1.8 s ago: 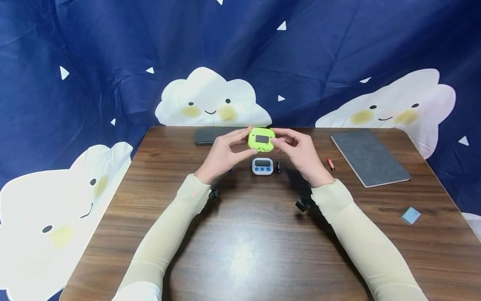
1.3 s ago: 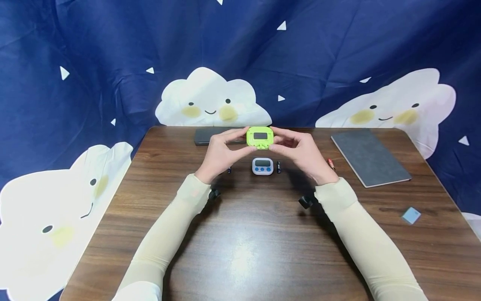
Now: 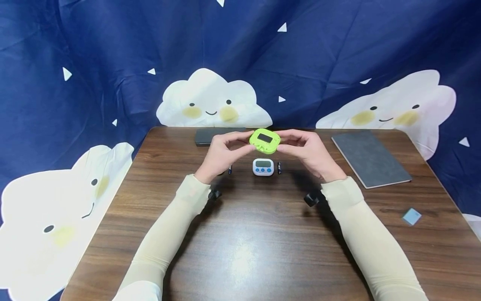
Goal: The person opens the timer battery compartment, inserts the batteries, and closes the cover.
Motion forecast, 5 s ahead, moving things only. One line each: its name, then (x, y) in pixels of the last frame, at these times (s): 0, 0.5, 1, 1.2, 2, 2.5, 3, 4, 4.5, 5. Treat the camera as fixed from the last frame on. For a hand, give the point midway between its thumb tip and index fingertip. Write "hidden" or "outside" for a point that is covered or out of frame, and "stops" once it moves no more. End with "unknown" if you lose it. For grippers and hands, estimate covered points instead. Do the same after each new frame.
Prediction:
green battery cover: hidden hidden hidden hidden (275, 148) (276, 150) (276, 150) (289, 146) (329, 185) (329, 194)
left hand: (261, 141) (259, 139) (261, 143) (261, 145) (267, 149) (268, 151) (269, 152) (267, 149) (264, 145) (263, 145)
right hand: (280, 141) (273, 142) (274, 144) (274, 144) (279, 143) (280, 144) (281, 145) (294, 142) (334, 179) (334, 189)

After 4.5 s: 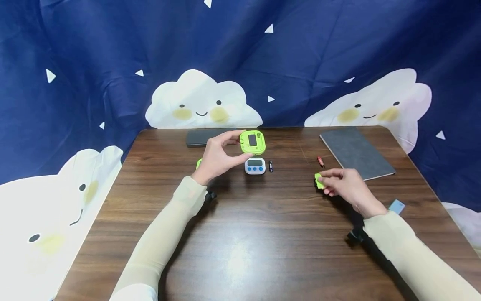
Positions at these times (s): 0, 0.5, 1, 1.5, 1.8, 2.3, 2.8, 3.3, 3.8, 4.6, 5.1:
green battery cover: (319, 181) (319, 189) (319, 191) (318, 191) (318, 191) (318, 191) (318, 191) (318, 191) (318, 191) hidden hidden
red battery: (320, 161) (320, 161) (320, 161) (320, 161) (320, 161) (319, 161) (318, 160) (275, 140) (257, 141) stops
right hand: (323, 175) (323, 185) (325, 187) (324, 178) (329, 161) (325, 163) (322, 161) (281, 144) (264, 145) stops

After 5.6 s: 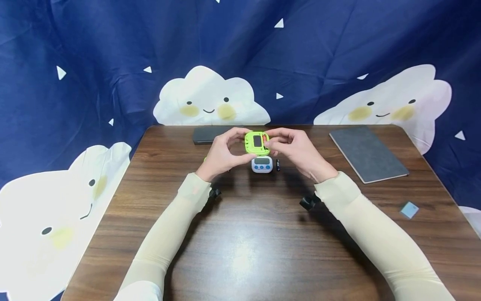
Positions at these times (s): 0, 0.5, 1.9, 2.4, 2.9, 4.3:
green battery cover: hidden hidden (327, 191) (327, 191) (325, 189) (268, 139)
right hand: (271, 140) (268, 140) (330, 190) (330, 193) (329, 189) (273, 140)

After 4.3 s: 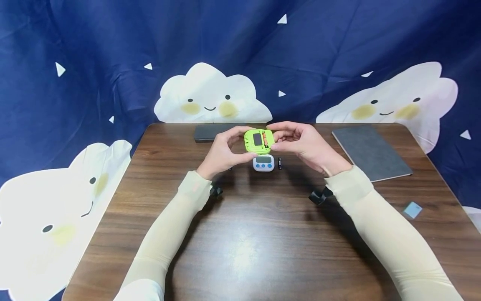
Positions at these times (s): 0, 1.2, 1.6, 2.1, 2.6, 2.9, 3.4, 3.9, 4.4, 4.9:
green digital timer: (258, 141) (257, 142) (258, 143) (260, 145) (256, 139) (257, 140) (259, 140) (259, 137) (264, 133) (266, 136)
right hand: (275, 139) (275, 135) (275, 138) (277, 140) (273, 146) (270, 148) (270, 148) (274, 143) (282, 136) (285, 131)

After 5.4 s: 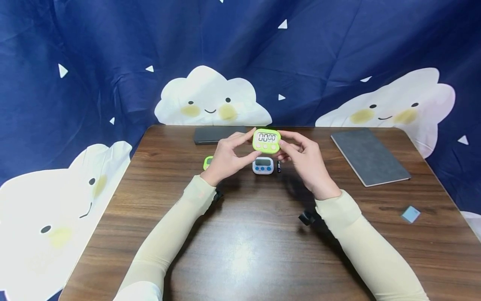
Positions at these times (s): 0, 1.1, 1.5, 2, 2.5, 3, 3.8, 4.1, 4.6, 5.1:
green digital timer: (266, 140) (267, 142) (272, 142) (317, 151) (319, 161) stops
left hand: (263, 142) (264, 144) (269, 142) (313, 153) (316, 164) (315, 168) (277, 145) (263, 155) (260, 165) (261, 166)
right hand: (284, 137) (281, 145) (285, 143) (328, 152) (330, 162) (330, 164) (309, 153) (284, 157) (276, 163) (275, 165)

